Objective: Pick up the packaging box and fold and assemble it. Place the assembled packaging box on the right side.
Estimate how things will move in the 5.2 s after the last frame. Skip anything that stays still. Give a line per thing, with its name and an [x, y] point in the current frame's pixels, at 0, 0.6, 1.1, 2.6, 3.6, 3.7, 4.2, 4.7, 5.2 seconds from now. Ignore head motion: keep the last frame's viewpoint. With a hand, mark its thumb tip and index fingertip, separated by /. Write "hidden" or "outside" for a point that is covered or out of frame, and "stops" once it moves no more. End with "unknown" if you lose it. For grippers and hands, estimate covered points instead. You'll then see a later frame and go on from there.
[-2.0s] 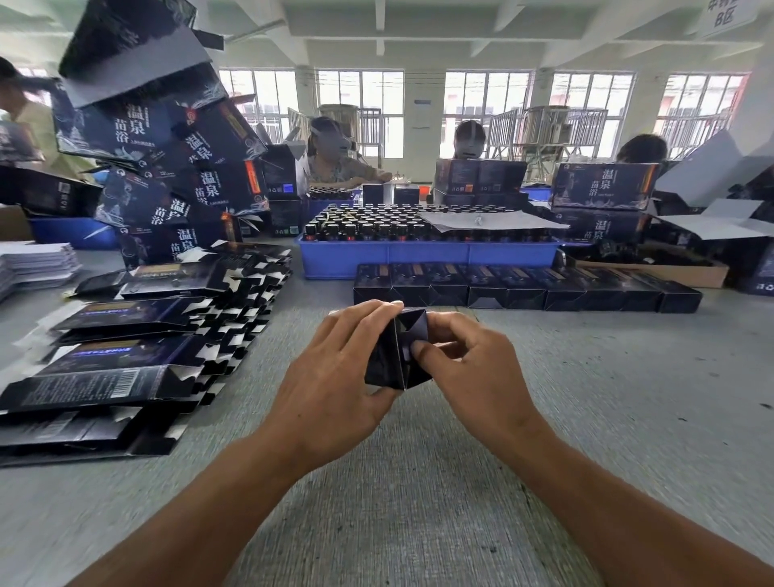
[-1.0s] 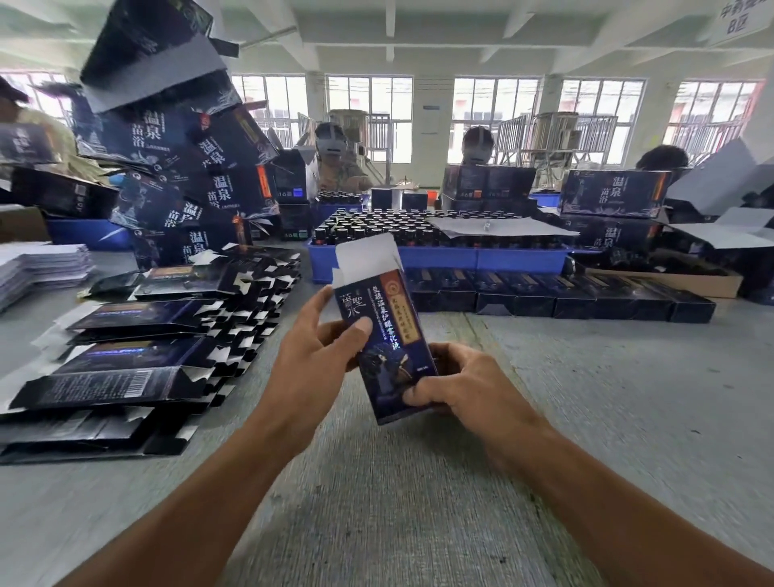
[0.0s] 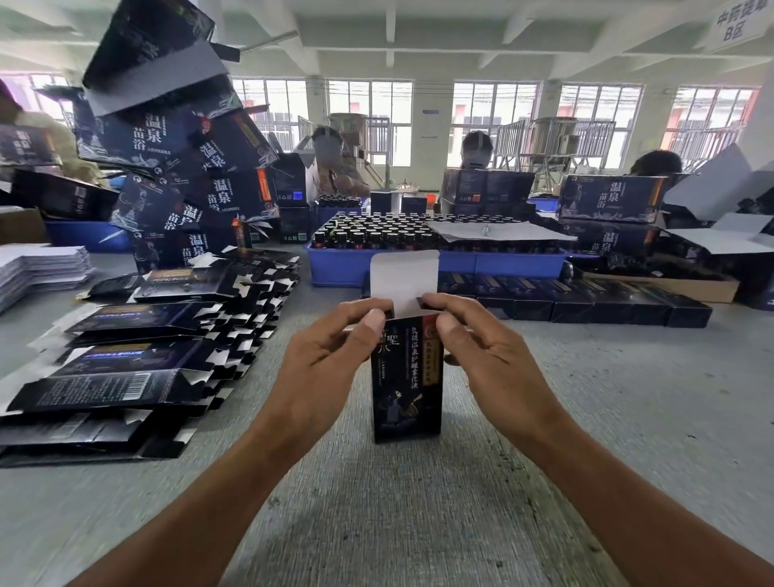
dark navy packaging box: [406, 369] [409, 373] [409, 371] [368, 381] [343, 293] stops
dark navy packaging box: [121, 372] [121, 372] [121, 372] [121, 372] [121, 372] [121, 372] [121, 372] [109, 375] [305, 406]
left hand: [376, 319]/[396, 307] [386, 324]/[397, 311] [382, 319]/[394, 291] [319, 349]/[310, 333] [315, 357]/[306, 341] [316, 356]/[306, 342] [309, 374]/[303, 360] [239, 345]/[211, 327] [416, 407]/[406, 382]
right hand: [444, 314]/[420, 294] [454, 302]/[437, 292] [447, 316]/[433, 300] [370, 422]/[372, 375] [351, 305]/[346, 289] [352, 305]/[346, 286] [355, 372]/[352, 357] [370, 405]/[355, 375] [422, 401]/[391, 379]

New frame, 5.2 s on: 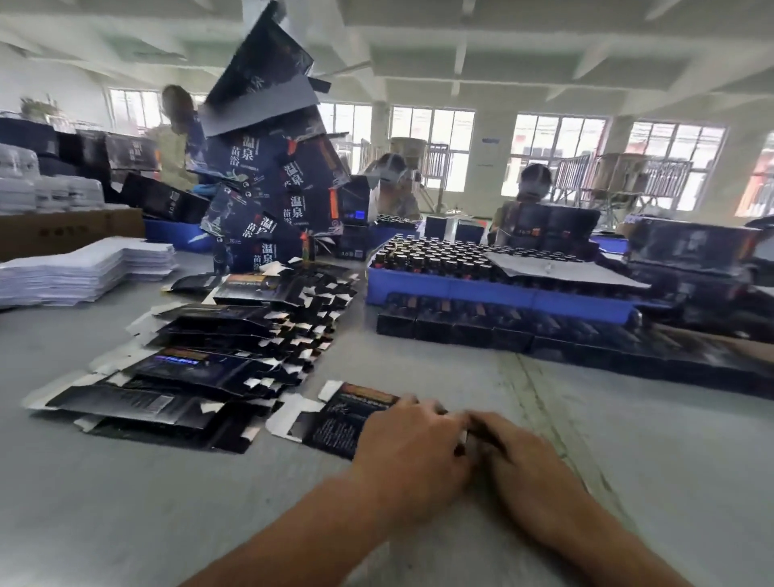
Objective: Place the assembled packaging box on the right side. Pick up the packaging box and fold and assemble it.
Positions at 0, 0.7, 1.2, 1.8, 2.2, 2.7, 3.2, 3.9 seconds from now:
dark navy packaging box: [363, 424] [394, 442] [420, 412] [439, 399] [442, 388] [444, 382] [459, 389] [476, 396]
left hand: [475, 444]/[464, 416] [457, 491]/[428, 387] [489, 475]/[459, 373] [490, 456]/[490, 381] [487, 451]/[486, 376] [462, 429]/[467, 369] [486, 442]/[493, 374] [507, 453]/[487, 340]
right hand: [479, 438]/[449, 410] [486, 434]/[466, 397] [504, 416]/[512, 408] [502, 410]/[503, 368] [508, 398]/[512, 362] [474, 429]/[479, 368] [494, 403]/[514, 384] [500, 399]/[505, 389]

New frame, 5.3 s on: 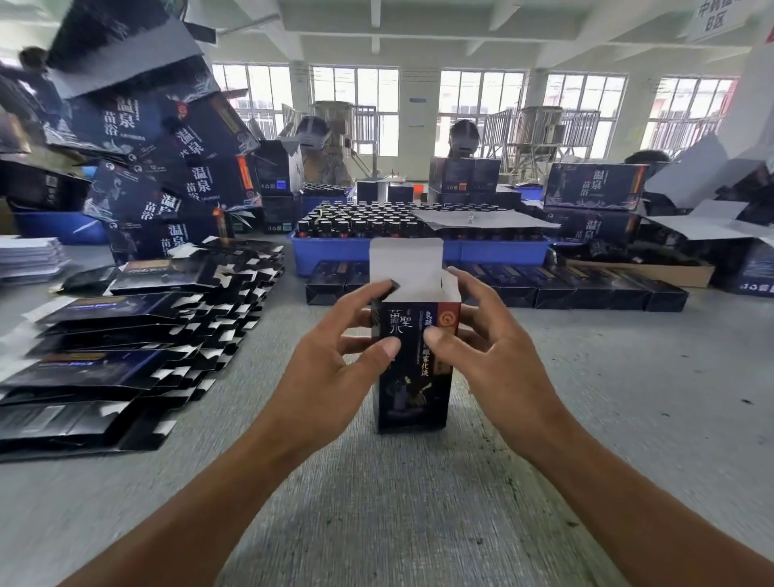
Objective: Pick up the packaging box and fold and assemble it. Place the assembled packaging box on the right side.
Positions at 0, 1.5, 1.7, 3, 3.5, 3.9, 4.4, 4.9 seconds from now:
dark navy packaging box: [414, 361] [409, 364] [410, 365] [568, 271] [562, 263] [567, 262] stops
dark navy packaging box: [94, 369] [94, 369] [94, 369] [94, 369] [94, 369] [94, 369] [94, 369] [69, 369]
left hand: [395, 338]/[390, 279] [383, 312]/[377, 295] [382, 314]/[392, 279] [400, 386]/[410, 360] unknown
right hand: [427, 328]/[443, 269] [439, 313]/[433, 300] [440, 313]/[431, 299] [574, 274]/[595, 271] [561, 264]/[579, 263] [557, 274]/[573, 267] [430, 385]/[427, 366] [433, 408]/[433, 391]

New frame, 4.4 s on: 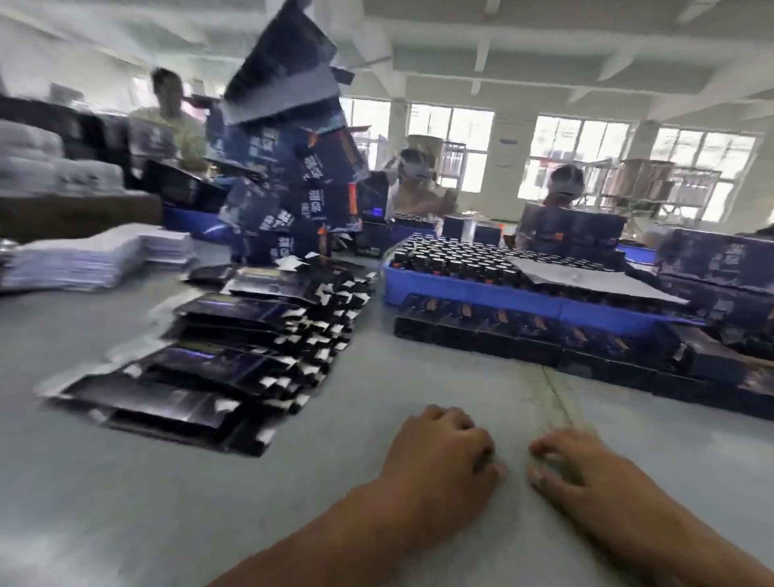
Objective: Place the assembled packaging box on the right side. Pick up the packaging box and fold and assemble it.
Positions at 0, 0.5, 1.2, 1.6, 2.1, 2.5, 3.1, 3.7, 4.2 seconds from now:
dark navy packaging box: [215, 366] [197, 365] [464, 470] [478, 473] [494, 441] [515, 443] [534, 451] [544, 434] [536, 434]
left hand: [499, 458]/[491, 447] [297, 355]/[277, 339] [528, 524]/[491, 433] [530, 529]/[482, 415] [526, 498]/[497, 375] [518, 496]/[514, 389] [546, 504]/[564, 419] [531, 473]/[554, 410] [521, 480]/[540, 415]
right hand: [527, 462]/[523, 438] [524, 487]/[523, 466] [556, 469]/[531, 455] [563, 463]/[538, 448] [599, 433]/[588, 419] [571, 453]/[561, 441] [572, 448]/[563, 397] [568, 447]/[585, 375] [569, 442]/[564, 399]

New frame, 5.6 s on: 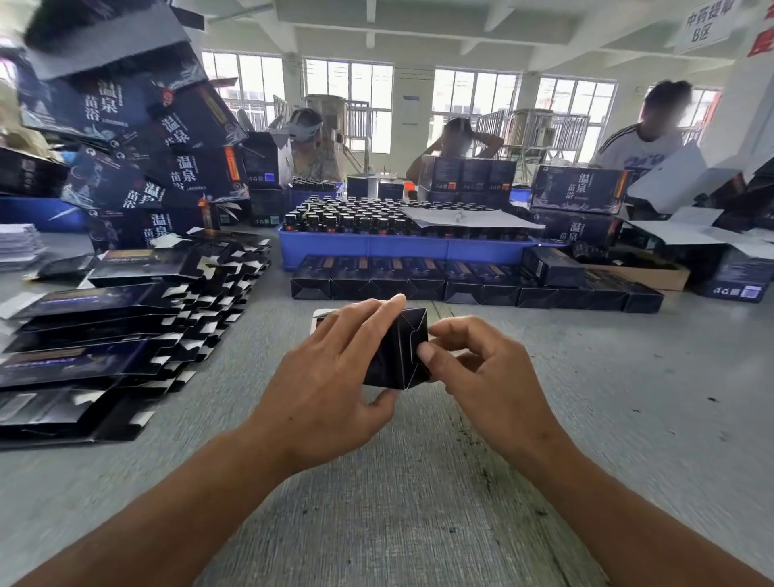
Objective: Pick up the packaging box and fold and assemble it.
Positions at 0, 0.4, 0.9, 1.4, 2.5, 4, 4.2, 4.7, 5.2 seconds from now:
dark navy packaging box: [387, 347] [390, 350] [400, 350] [400, 354] [395, 335] [413, 369] stops
left hand: [394, 394]/[395, 297] [398, 396]/[401, 299] [409, 398]/[405, 300] [408, 401]/[409, 305] [403, 390]/[410, 302] [387, 320]/[400, 299] [389, 319]/[400, 297] [387, 304]/[386, 297] [377, 306]/[398, 283]
right hand: [423, 345]/[424, 331] [421, 349]/[420, 339] [424, 342]/[427, 337] [422, 349]/[429, 346] [432, 349]/[457, 295] [453, 310]/[465, 260] [465, 298]/[450, 280] [455, 310]/[450, 294] [452, 310]/[444, 294]

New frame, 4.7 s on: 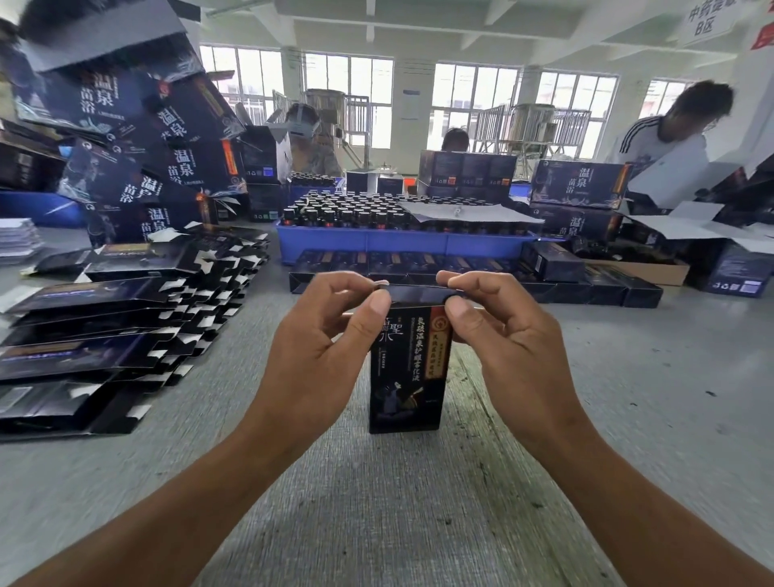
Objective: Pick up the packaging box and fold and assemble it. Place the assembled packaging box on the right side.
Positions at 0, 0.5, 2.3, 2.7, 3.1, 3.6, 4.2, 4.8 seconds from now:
dark navy packaging box: [409, 363] [411, 363] [653, 259] [608, 250] [593, 249] hidden hidden [585, 263]
dark navy packaging box: [75, 356] [75, 356] [75, 356] [75, 356] [75, 356] [75, 356] [30, 362] [309, 383]
left hand: [383, 296]/[382, 289] [373, 299]/[394, 275] unknown
right hand: [452, 302]/[447, 286] [448, 302]/[440, 286] [632, 273]/[657, 282] [608, 250]/[621, 265] [591, 241]/[603, 255] [473, 335]/[477, 332] [412, 382]/[435, 378] [437, 361]/[430, 349]

